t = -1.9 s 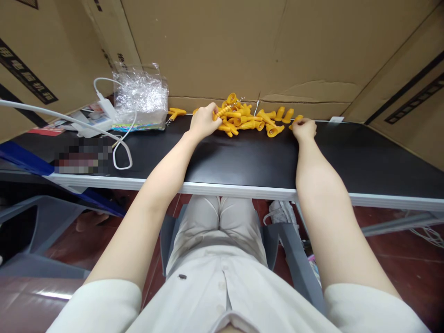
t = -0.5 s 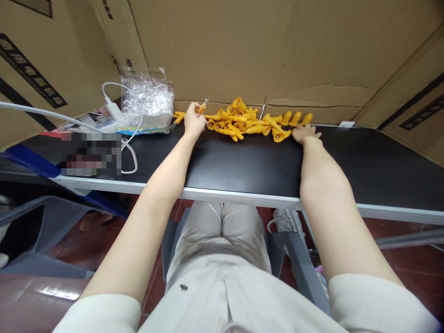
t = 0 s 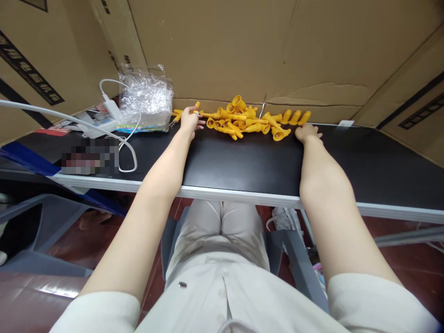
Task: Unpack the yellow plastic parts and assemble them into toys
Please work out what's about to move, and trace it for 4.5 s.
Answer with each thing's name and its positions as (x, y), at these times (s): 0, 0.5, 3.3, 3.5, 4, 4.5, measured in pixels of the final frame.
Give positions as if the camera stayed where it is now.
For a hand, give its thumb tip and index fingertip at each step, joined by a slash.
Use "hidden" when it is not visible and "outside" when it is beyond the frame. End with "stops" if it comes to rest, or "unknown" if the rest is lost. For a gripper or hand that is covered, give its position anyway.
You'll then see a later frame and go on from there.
yellow T-handle corkscrew: (195, 109) (181, 100) (182, 114) stops
yellow plastic cap: (277, 118) (277, 118) (278, 119) (277, 119) (283, 84) (263, 87)
yellow T-handle corkscrew: hidden hidden (268, 118) (268, 118) (283, 106) (244, 109)
left hand: (197, 115)/(197, 107) (185, 117)/(185, 108) (190, 126)/(185, 119) (192, 126)/(187, 119) (192, 118)/(189, 110) (239, 113)/(237, 107)
right hand: (299, 129)/(299, 127) (295, 131)/(294, 128) (270, 123)/(275, 126) (270, 126)/(274, 126) (278, 88)/(278, 90) (235, 102)/(245, 86)

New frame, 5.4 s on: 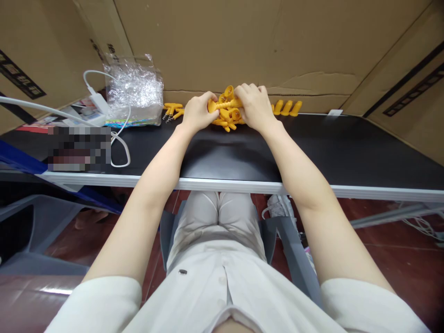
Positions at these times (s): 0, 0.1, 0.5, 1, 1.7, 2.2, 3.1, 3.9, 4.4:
yellow plastic cap: (239, 102) (239, 102) (239, 102) (268, 90) (286, 112) (281, 110) stops
yellow T-handle corkscrew: (216, 106) (216, 105) (216, 107) (210, 106) (189, 91) (183, 98) (174, 107) stops
left hand: (214, 113)/(216, 103) (214, 113)/(216, 104) (214, 114)/(216, 106) (210, 111)/(211, 106) (197, 102)/(195, 93) unknown
right hand: (235, 106)/(228, 100) (235, 108)/(228, 100) (235, 109)/(230, 102) (258, 91)/(262, 87) (283, 122)/(283, 120) (276, 122)/(276, 119) (276, 123)/(276, 119) (270, 115)/(268, 113) (264, 108)/(262, 103)

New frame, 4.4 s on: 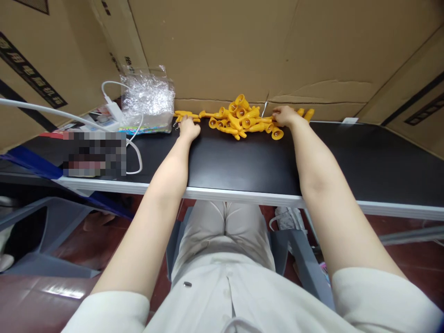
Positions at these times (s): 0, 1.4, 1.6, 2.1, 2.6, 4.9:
yellow plastic cap: (276, 117) (245, 99) (240, 110) (250, 116) (244, 125) (301, 120)
yellow T-handle corkscrew: (266, 119) (229, 95) (222, 103) (232, 120) (229, 129) hidden
left hand: (195, 126)/(194, 119) (231, 113)/(232, 93) (223, 114)/(230, 100) (235, 125)/(236, 122) (230, 135)/(228, 138) unknown
right hand: (274, 116)/(272, 111) (251, 99)/(247, 98) (237, 114)/(234, 112) (251, 110)/(245, 114) (243, 129)/(239, 123) (290, 130)/(295, 127)

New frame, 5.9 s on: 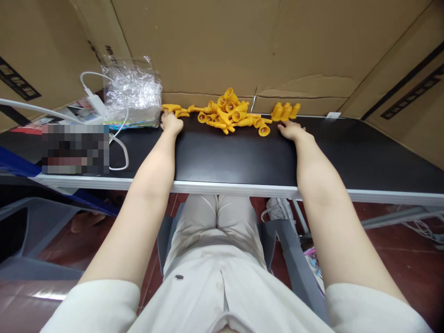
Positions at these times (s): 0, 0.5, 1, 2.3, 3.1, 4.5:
yellow plastic cap: (264, 130) (264, 130) (268, 130) (242, 105) (242, 108) hidden
yellow T-handle corkscrew: (261, 122) (261, 122) (261, 122) (217, 108) (218, 119) (182, 106)
right hand: (277, 126)/(281, 122) (274, 119)/(275, 120) (260, 129)/(265, 130) (246, 102)/(232, 101) (245, 105)/(238, 106) unknown

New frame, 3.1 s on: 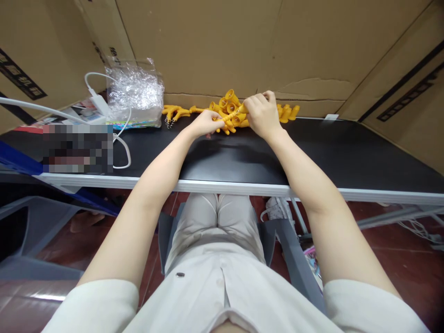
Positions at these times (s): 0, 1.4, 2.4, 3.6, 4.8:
yellow plastic cap: (243, 109) hidden (295, 120) (293, 115) (293, 115)
yellow T-handle corkscrew: (220, 120) (184, 106) (185, 117) stops
left hand: (222, 125)/(222, 126) (181, 119)/(186, 112) (183, 125)/(181, 116) (189, 130)/(186, 120) (188, 129)/(187, 119)

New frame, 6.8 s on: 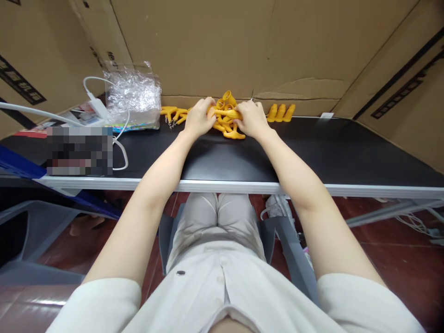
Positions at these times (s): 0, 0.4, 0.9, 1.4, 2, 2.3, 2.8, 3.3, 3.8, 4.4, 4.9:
yellow plastic cap: (237, 115) (236, 115) (235, 113) (236, 113) (237, 113) (237, 113) (249, 108) (273, 114) (271, 116) (263, 115) (263, 111)
yellow T-handle corkscrew: (214, 112) (213, 113) (213, 114) (213, 114) (212, 116) (208, 116) (174, 102) (170, 111) stops
left hand: (212, 116)/(216, 105) (211, 118)/(215, 107) (212, 118)/(214, 109) (212, 121)/(214, 112) (210, 121)/(211, 115) (205, 121)/(209, 115) (186, 118)/(181, 103) (189, 123)/(179, 114) (191, 123)/(179, 115) (186, 121)/(181, 112) (185, 122)/(183, 112)
right hand: (228, 117)/(228, 106) (226, 118)/(226, 108) (228, 115)/(227, 110) (231, 115)/(228, 107) (234, 117)/(232, 110) (232, 115)/(232, 110) (244, 109)/(245, 105) (270, 117)/(273, 115) (272, 119)/(274, 117) (259, 126)/(258, 124) (258, 124)/(257, 121)

